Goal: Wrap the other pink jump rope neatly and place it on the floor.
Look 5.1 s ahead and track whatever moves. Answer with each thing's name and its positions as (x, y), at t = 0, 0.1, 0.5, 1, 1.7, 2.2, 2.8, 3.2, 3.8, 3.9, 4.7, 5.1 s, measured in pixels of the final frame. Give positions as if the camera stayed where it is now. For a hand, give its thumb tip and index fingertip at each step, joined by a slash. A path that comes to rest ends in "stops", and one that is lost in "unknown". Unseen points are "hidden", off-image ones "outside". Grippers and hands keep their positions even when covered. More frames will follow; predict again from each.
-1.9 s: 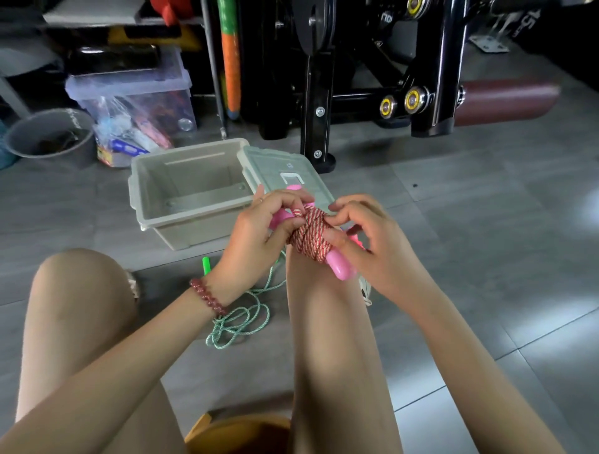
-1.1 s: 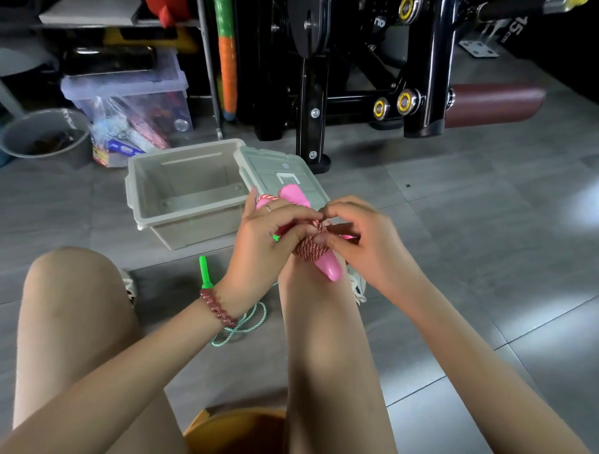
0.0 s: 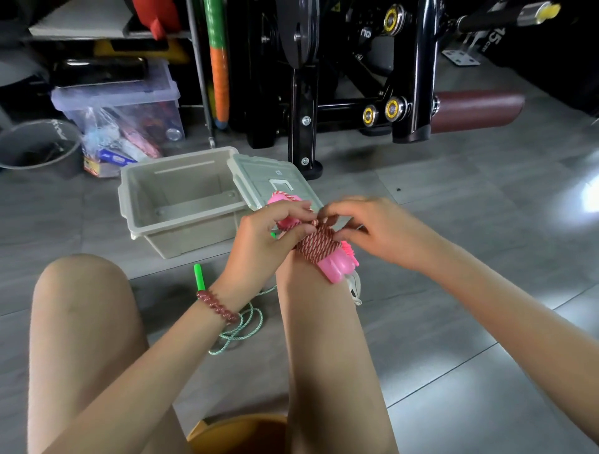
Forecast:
pink-handled jump rope with red-white cord: (316, 242) (315, 247) (316, 247) (296, 250) (282, 253) (275, 254) (270, 249) (280, 257) (274, 256) (275, 257) (269, 256) (268, 257)
left hand: (311, 227)/(317, 214) (310, 224)/(315, 214) (311, 213)/(318, 208) (292, 212)/(300, 207) (276, 229)/(284, 222) (272, 243)/(277, 233) (254, 241)/(267, 239) (270, 242)/(276, 242) (273, 255)/(279, 226) (270, 254)/(278, 231) (265, 256)/(265, 217) (277, 282)/(267, 233)
right hand: (331, 235)/(319, 223) (332, 241)/(321, 233) (326, 238)/(318, 231) (305, 245)/(296, 239) (288, 234)/(290, 233) (285, 232)/(283, 233) (285, 232)/(274, 232) (277, 249)/(285, 242) (286, 235)/(295, 246) (288, 235)/(297, 248) (266, 236)/(282, 245) (271, 229)/(291, 245)

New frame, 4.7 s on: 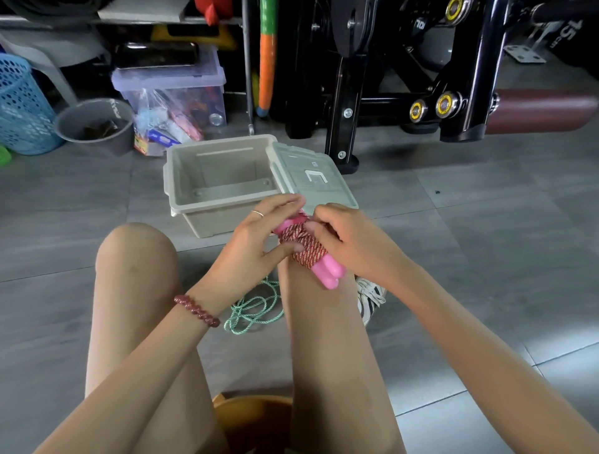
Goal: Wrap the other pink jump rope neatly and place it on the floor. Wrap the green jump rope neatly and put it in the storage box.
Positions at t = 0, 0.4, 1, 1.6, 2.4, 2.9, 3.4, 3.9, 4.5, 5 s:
pink-handled jump rope with red-white cord: (305, 243) (304, 245) (328, 210) (313, 205) (325, 262) (330, 267) stops
green jump rope: (253, 307) (253, 307) (253, 307) (253, 307) (253, 307) (255, 299) (237, 196) (248, 173) (253, 218) (320, 177)
left hand: (302, 243)/(305, 204) (311, 270)/(306, 220) (334, 234)/(322, 181) (287, 202)/(287, 183) (250, 257)/(260, 250) (241, 276)/(242, 270) (228, 190)/(222, 182) (256, 206)/(239, 161) (253, 206)/(255, 185) (261, 238)/(256, 258)
right hand: (305, 223)/(320, 233) (310, 216)/(329, 235) (333, 176)/(333, 192) (326, 209)/(325, 209) (330, 266)/(336, 261) (279, 263)/(270, 258) (266, 195)/(249, 183) (279, 204)/(244, 165) (245, 228)/(250, 192) (301, 148)/(294, 172)

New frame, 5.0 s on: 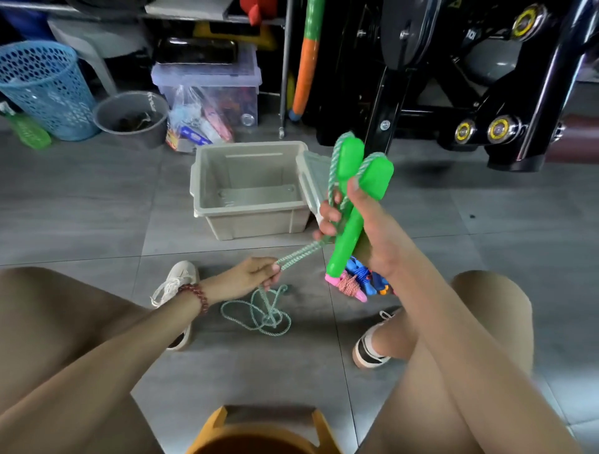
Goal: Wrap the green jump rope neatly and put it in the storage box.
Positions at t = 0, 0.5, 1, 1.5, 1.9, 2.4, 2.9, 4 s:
green jump rope: (354, 201) (306, 240) (344, 215) (310, 238) (316, 236) (354, 201) (309, 233) (303, 259)
left hand: (284, 262)/(276, 281) (280, 237)/(277, 236) (260, 276)/(258, 280) (290, 247)/(285, 250) (286, 242)/(293, 242) (259, 264)/(266, 264) (297, 243)/(291, 214) (288, 226)/(296, 204)
right hand: (344, 179)/(332, 203) (282, 247)/(285, 250) (316, 221)/(327, 205) (285, 258)/(292, 225) (295, 250)/(307, 246) (343, 209)/(354, 211) (292, 251)/(296, 230) (301, 244)/(286, 212)

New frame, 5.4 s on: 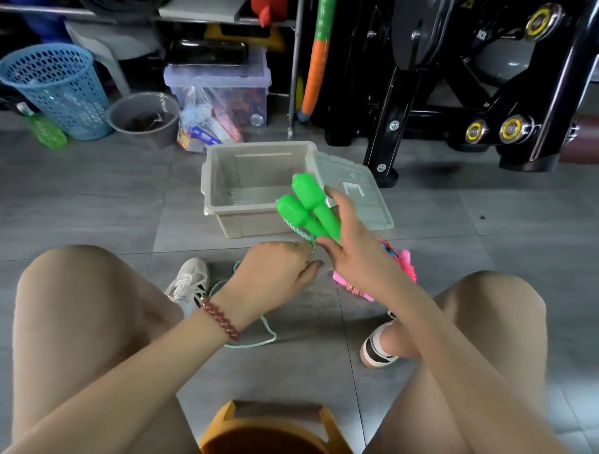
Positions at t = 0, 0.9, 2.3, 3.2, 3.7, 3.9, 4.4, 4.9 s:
green jump rope: (314, 215) (298, 298) (354, 200) (339, 218) (295, 283) (298, 287) (363, 203) (377, 203)
left hand: (312, 268)/(296, 264) (315, 297)/(311, 281) (298, 224)/(288, 228) (316, 238)/(294, 250) (308, 241)/(278, 232) (311, 245)/(284, 236) (291, 238)/(291, 231) (276, 235)/(276, 238)
right hand: (317, 238)/(323, 191) (309, 308)/(310, 281) (357, 218)/(374, 200) (351, 232)/(352, 213) (310, 292)/(309, 255) (314, 299)/(294, 268) (366, 230)/(368, 191) (377, 225)/(376, 215)

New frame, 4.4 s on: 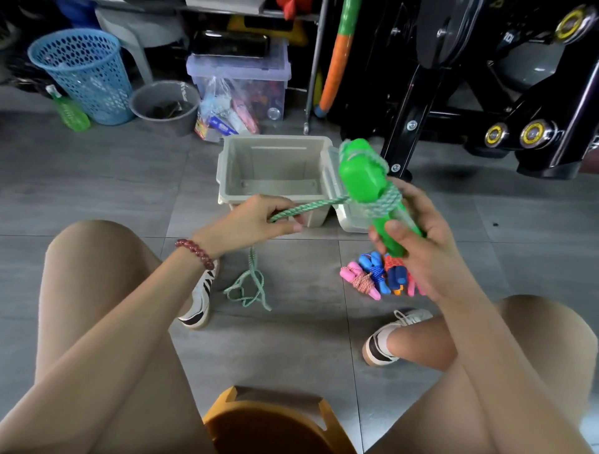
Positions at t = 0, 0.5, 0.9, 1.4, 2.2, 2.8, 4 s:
green jump rope: (377, 198) (391, 199) (393, 195) (378, 199) (299, 274) (332, 244) (345, 216)
left hand: (304, 229)/(304, 222) (290, 225)/(289, 228) (288, 218)/(304, 228) (300, 216)/(290, 239) (320, 232)/(298, 224) (304, 225)/(300, 209) (301, 222)/(290, 231)
right hand: (379, 223)/(383, 186) (389, 221)/(389, 211) (393, 216)/(404, 193) (386, 220)/(396, 206) (316, 284)/(315, 261) (345, 265)/(335, 223) (353, 231)/(350, 227)

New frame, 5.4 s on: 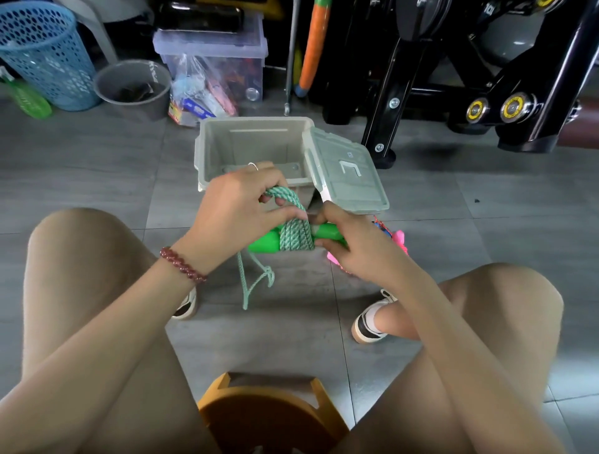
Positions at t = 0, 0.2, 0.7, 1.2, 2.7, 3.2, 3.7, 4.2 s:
green jump rope: (296, 234) (290, 244) (315, 208) (365, 165) (364, 165) (312, 232) (301, 246) (357, 164)
left hand: (310, 211)/(281, 202) (309, 206)/(278, 195) (306, 204)/(294, 209) (306, 210)/(296, 227) (304, 206)/(287, 209) (325, 218)/(294, 209) (302, 192)/(274, 202) (299, 202)/(293, 221)
right hand: (317, 238)/(319, 223) (308, 251)/(313, 231) (334, 217)/(333, 173) (377, 183)/(392, 156) (379, 185)/(394, 146) (339, 222)/(331, 213) (331, 233)/(327, 219) (377, 180)/(393, 174)

